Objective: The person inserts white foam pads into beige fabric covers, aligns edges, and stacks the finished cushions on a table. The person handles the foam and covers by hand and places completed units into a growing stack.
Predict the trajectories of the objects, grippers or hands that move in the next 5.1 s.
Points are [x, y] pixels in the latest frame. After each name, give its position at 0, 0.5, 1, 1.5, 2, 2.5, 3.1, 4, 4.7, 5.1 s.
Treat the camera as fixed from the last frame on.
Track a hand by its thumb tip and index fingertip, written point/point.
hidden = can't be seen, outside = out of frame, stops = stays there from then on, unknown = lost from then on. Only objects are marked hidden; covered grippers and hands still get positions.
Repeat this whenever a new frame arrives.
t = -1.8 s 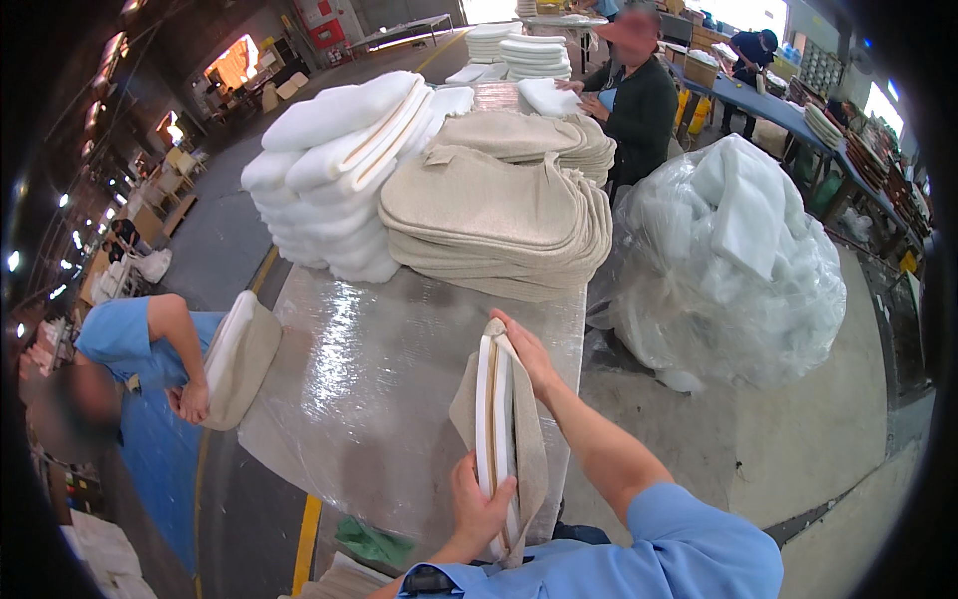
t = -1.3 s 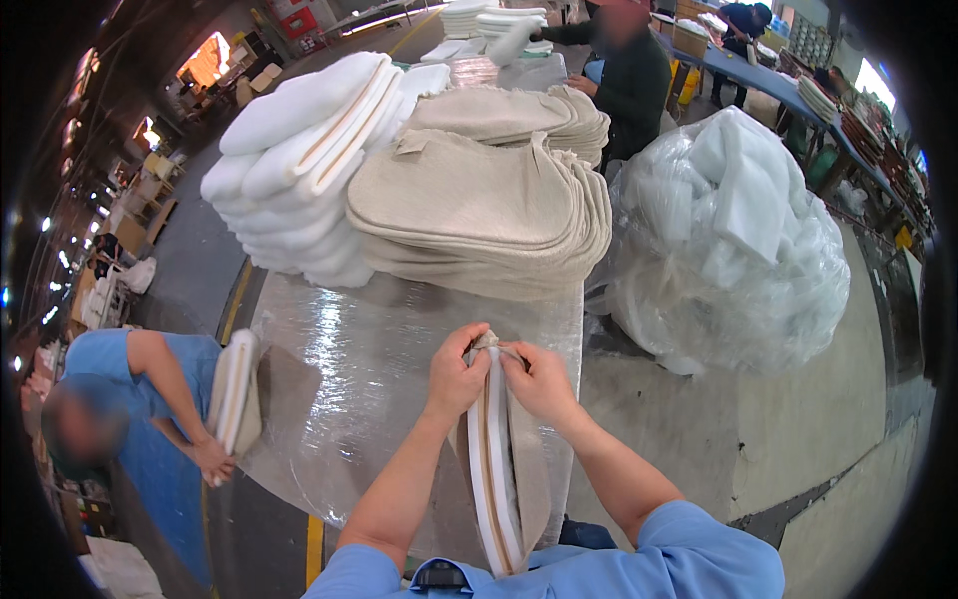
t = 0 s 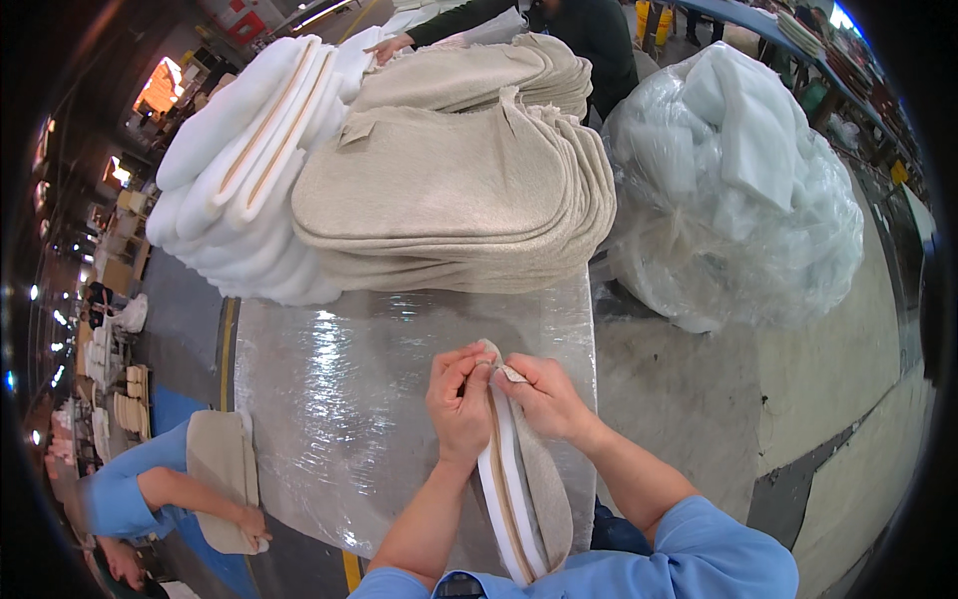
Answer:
white foam pad in beige fabric cover: [518, 467] [517, 473] [515, 462] [520, 462] [495, 468] [464, 467] [445, 457] [453, 462] [456, 481] [479, 470]
left hand: [483, 366]/[490, 357] [478, 375]/[484, 371] [480, 380]/[484, 372] [483, 383]/[485, 375] [458, 392]/[458, 377] [426, 415]/[434, 393] [415, 321]/[460, 313] [410, 336]/[430, 321] [360, 363]/[422, 362] [425, 405]/[429, 360]
right hand: [496, 376]/[504, 386] [482, 412]/[504, 407] [495, 332]/[479, 357] [478, 333]/[478, 364] [466, 329]/[455, 357] [444, 294]/[412, 342] [448, 338]/[438, 300] [491, 324]/[455, 315] [488, 394]/[452, 408] [494, 406]/[485, 399]

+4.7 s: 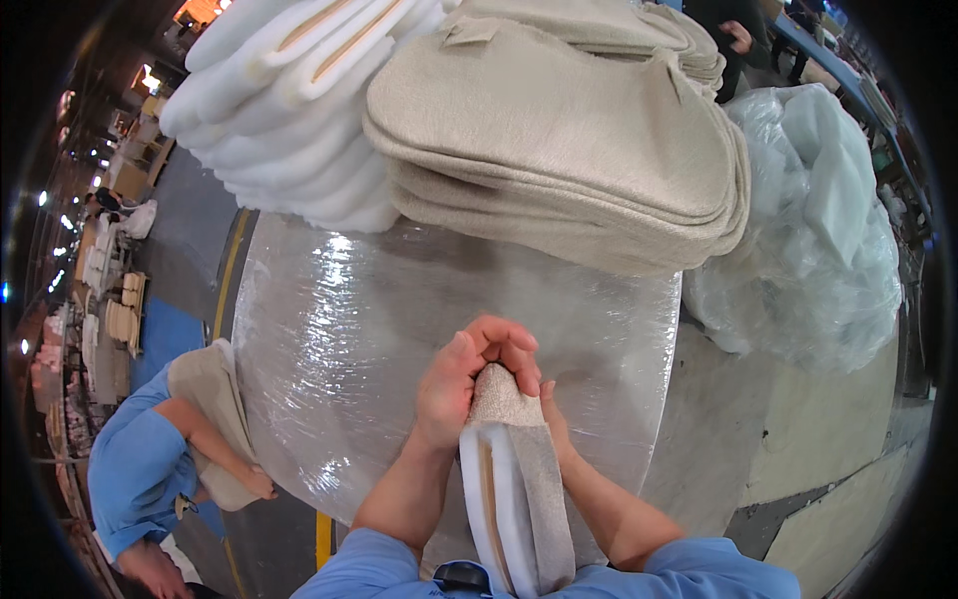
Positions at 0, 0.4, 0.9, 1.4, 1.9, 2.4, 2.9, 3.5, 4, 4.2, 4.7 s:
white foam pad in beige fabric cover: [512, 482] [548, 476] [589, 474] [587, 484] [597, 473] [604, 478] [597, 482] [574, 495] [564, 484] [550, 493] [564, 482]
small white foam scrap: hidden hidden hidden hidden hidden hidden hidden [491, 375] [295, 489] [315, 547] hidden
left hand: [448, 333]/[529, 344] [524, 401]/[532, 341] [562, 388]/[590, 340] [572, 308]/[596, 329] [597, 308]/[608, 332] [635, 323]/[623, 335] [617, 336]/[618, 327] [490, 392]/[492, 383] [297, 493]/[299, 494] [312, 546]/[313, 546] [382, 518]/[387, 512]
right hand: [551, 379]/[500, 385] [573, 401]/[554, 387] [587, 396]/[588, 383] [579, 406]/[626, 369] [603, 369]/[629, 366] [628, 379]/[636, 369] [598, 404]/[614, 395] [482, 387]/[504, 391] [548, 331]/[544, 336] [511, 339]/[520, 345] [500, 360]/[520, 356]

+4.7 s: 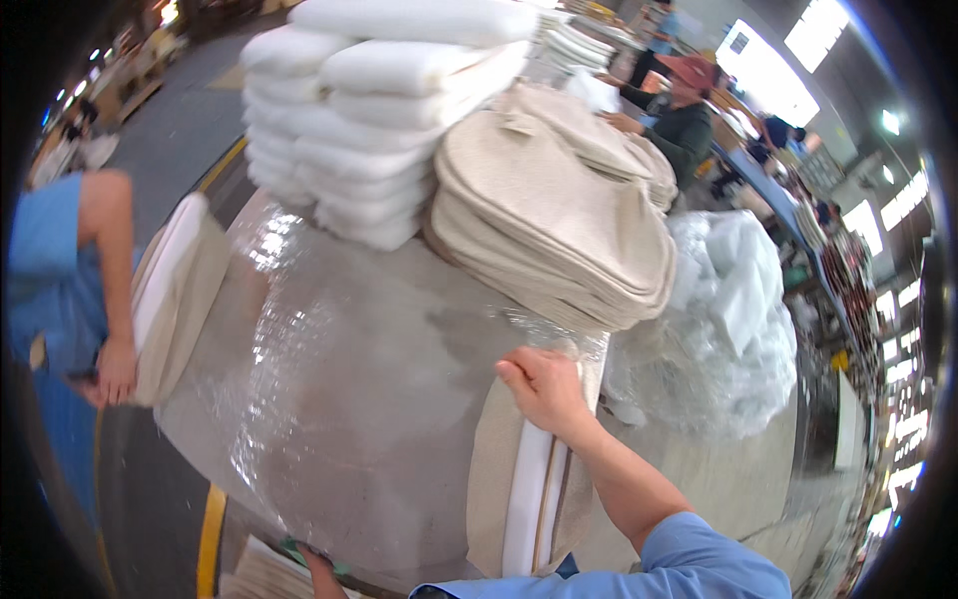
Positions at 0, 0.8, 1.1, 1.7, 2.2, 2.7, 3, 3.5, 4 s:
white foam pad in beige fabric cover: [530, 472] [559, 452] [574, 451] [593, 435] [595, 428] [583, 439] [576, 441] [569, 416] [570, 403]
left hand: [302, 531]/[306, 525] [323, 474]/[320, 469] [573, 376]/[576, 337] [561, 365]/[568, 360] [559, 364]/[563, 363] [555, 376]/[561, 380] [543, 385]/[564, 378] [546, 378]/[541, 389] [534, 382]/[532, 392]
right hand: [500, 363]/[508, 366] [614, 357]/[615, 352] [581, 382]/[573, 387] [570, 381]/[557, 392] [573, 379]/[566, 389] [546, 406]/[565, 406] [538, 410]/[558, 411] [615, 350]/[580, 360] [589, 311]/[528, 286]

